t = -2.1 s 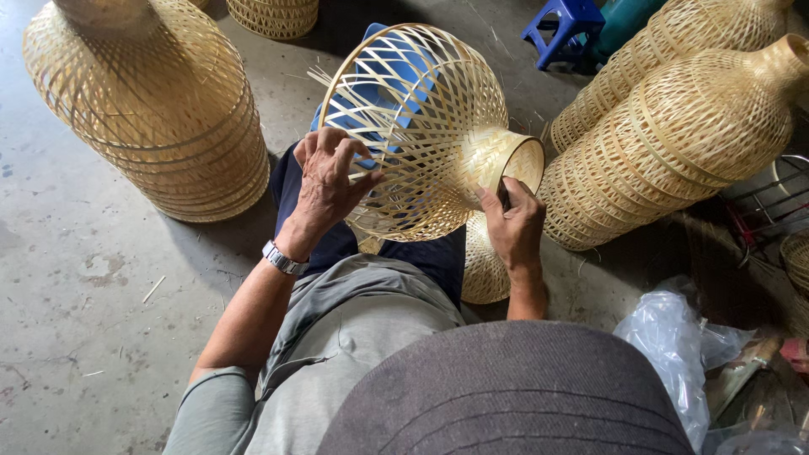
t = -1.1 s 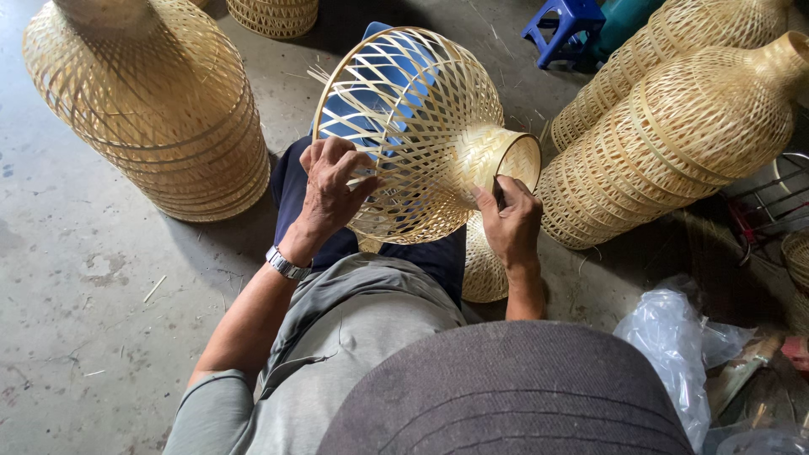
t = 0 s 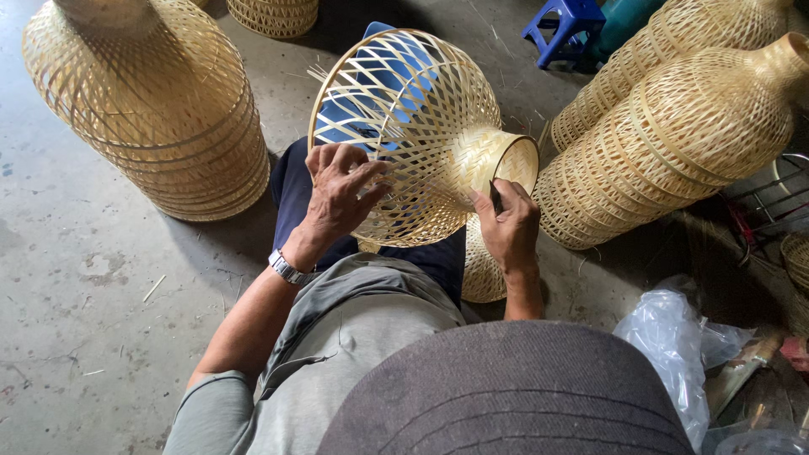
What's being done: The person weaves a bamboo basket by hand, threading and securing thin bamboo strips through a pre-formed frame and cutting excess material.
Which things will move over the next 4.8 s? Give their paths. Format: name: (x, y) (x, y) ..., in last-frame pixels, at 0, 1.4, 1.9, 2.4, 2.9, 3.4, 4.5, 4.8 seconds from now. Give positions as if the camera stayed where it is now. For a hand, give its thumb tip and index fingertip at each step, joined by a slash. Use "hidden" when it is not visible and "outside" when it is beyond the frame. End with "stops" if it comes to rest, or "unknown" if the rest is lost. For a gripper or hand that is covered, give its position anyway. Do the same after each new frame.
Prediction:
open-weave bell-shaped bamboo basket: (417, 142) (423, 167) (432, 177) (432, 179) (433, 181) stops
dark-bladed knife with wooden handle: (497, 202) (527, 239) (478, 238) (453, 231) (454, 233) (454, 231) (462, 236) (462, 236)
left hand: (388, 190)/(385, 167) (335, 177)/(339, 146) (361, 194)/(366, 161) (357, 201)/(368, 173) (361, 206)/(368, 181) (355, 208)/(369, 191) (364, 224)/(363, 198) (364, 222)/(364, 199)
right hand: (474, 191)/(488, 198) (499, 231)/(501, 231) (455, 220)/(451, 214) (413, 215)/(424, 205) (414, 218)/(425, 209) (417, 217)/(430, 210) (422, 224)/(436, 215) (428, 219)/(431, 211)

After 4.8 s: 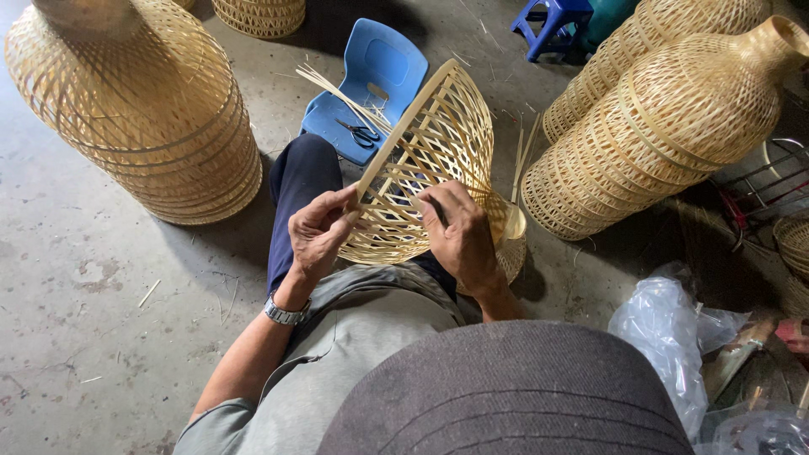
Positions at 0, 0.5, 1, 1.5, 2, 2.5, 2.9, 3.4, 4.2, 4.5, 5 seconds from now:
open-weave bell-shaped bamboo basket: (427, 172) (413, 161) (419, 166) (422, 167) (422, 167) (427, 167) stops
dark-bladed knife with wooden handle: (453, 224) (469, 203) (433, 205) (440, 205) (439, 205) (439, 209) (444, 208) stops
left hand: (355, 213)/(354, 189) (337, 187)/(336, 162) (344, 198)/(345, 174) (346, 201)/(346, 177) (346, 202)/(346, 179) (362, 182)/(368, 156) (359, 175)/(371, 161) (366, 186)/(372, 160) (367, 173)/(377, 158) (373, 177)/(379, 159) (368, 180)/(377, 158)
right hand: (418, 207)/(421, 199) (440, 185)/(444, 172) (387, 180)/(396, 166) (389, 182)/(396, 163) (401, 188)/(396, 164) (394, 188)/(397, 168) (410, 194)/(400, 172) (406, 191)/(398, 168) (404, 189)/(395, 166) (406, 191)/(396, 172) (405, 190)/(400, 171)

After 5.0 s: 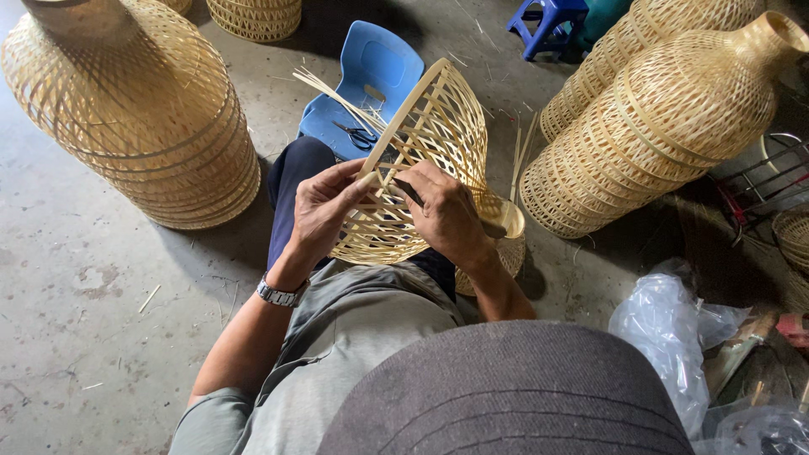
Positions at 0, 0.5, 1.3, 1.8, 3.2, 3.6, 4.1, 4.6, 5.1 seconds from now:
dark-bladed knife with wooden handle: (442, 210) (444, 206) (473, 211) (469, 217) (471, 216) (470, 215) (462, 218) (462, 227) (437, 221)
right hand: (401, 192)/(395, 174) (403, 191)/(399, 178) (435, 210)/(446, 188) (433, 212)/(438, 196) (435, 210)/(449, 190) (434, 211)/(444, 189) (419, 205)/(425, 184) (422, 208)/(427, 191) (395, 200)/(394, 181)

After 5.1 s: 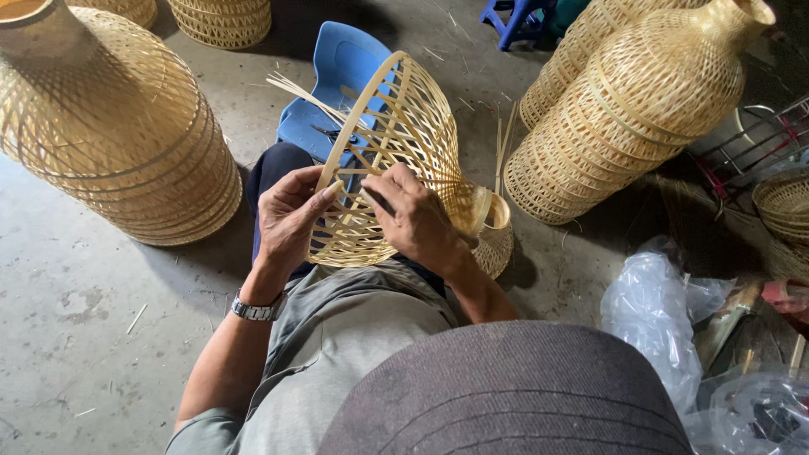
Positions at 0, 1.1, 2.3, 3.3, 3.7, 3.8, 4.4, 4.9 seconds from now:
dark-bladed knife with wooden handle: (410, 219) (399, 214) (392, 196) stops
left hand: (331, 191)/(332, 172) (315, 201)/(326, 175) stops

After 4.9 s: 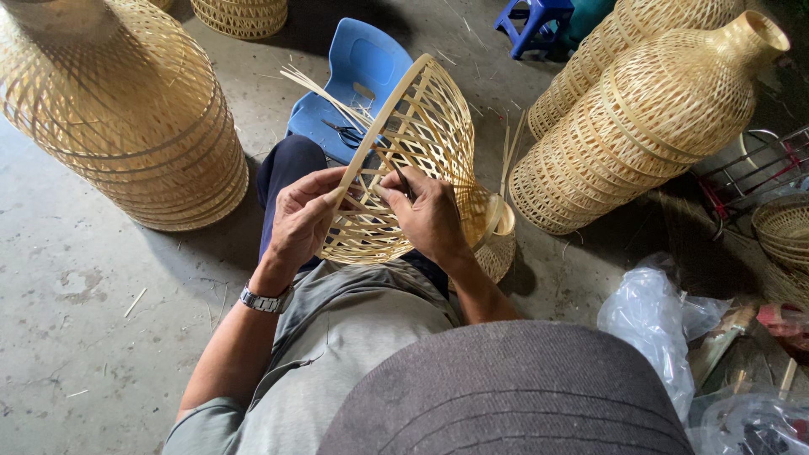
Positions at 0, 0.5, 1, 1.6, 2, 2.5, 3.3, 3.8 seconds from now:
open-weave bell-shaped bamboo basket: (413, 167) (414, 167) (394, 160) (360, 151) (360, 153) (371, 156) (379, 158) (379, 160)
dark-bladed knife with wooden handle: (412, 193) (416, 195) (499, 196) (479, 208) (476, 212) (490, 222) (507, 227) (502, 228)
left hand: (336, 192)/(350, 172) (353, 187)/(357, 173) (300, 179)/(306, 166) (263, 178)/(261, 166) (270, 175)/(265, 164) (261, 152)/(269, 144) (253, 167)/(271, 145) (262, 157)/(271, 146)
right hand: (383, 190)/(384, 187) (385, 191)/(383, 189) (475, 179)/(503, 172) (443, 194)/(484, 159) (447, 194)/(486, 161) (456, 203)/(488, 168) (475, 213)/(510, 174) (471, 217)/(502, 172)

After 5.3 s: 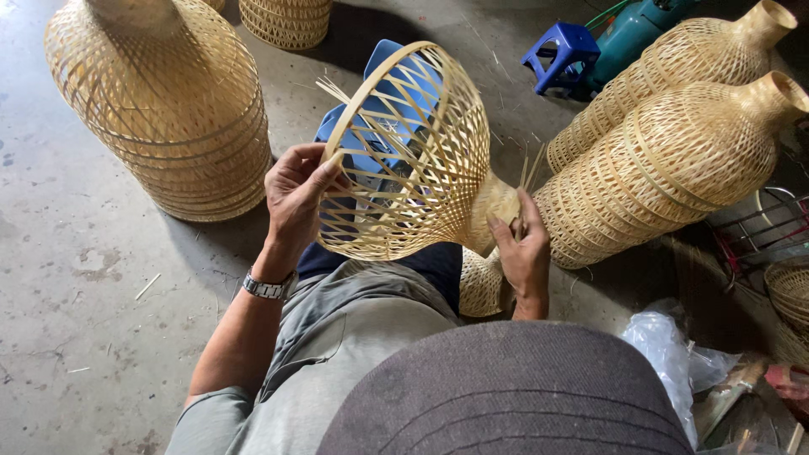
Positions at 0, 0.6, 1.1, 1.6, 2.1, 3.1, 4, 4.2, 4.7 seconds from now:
open-weave bell-shaped bamboo basket: (416, 162) (430, 171) (433, 175) (423, 173) (420, 167) (420, 169) (434, 177) stops
dark-bladed knife with wooden handle: (517, 233) (457, 254) (437, 252) (525, 228) (515, 231) (522, 226) (428, 235) stops
left hand: (332, 163)/(334, 150) (362, 175)/(362, 162) (366, 179)/(365, 164) (344, 189)/(352, 161) (350, 202)/(343, 157) (340, 195)/(341, 171) (361, 201)/(366, 171) stops
right hand: (497, 215)/(523, 187) (397, 241)/(412, 198) (400, 232)/(409, 204) (504, 206)/(543, 197) (484, 215)/(524, 198) (493, 211)/(530, 197) (381, 212)/(395, 201) (385, 214)/(396, 202) (382, 207)/(395, 208)

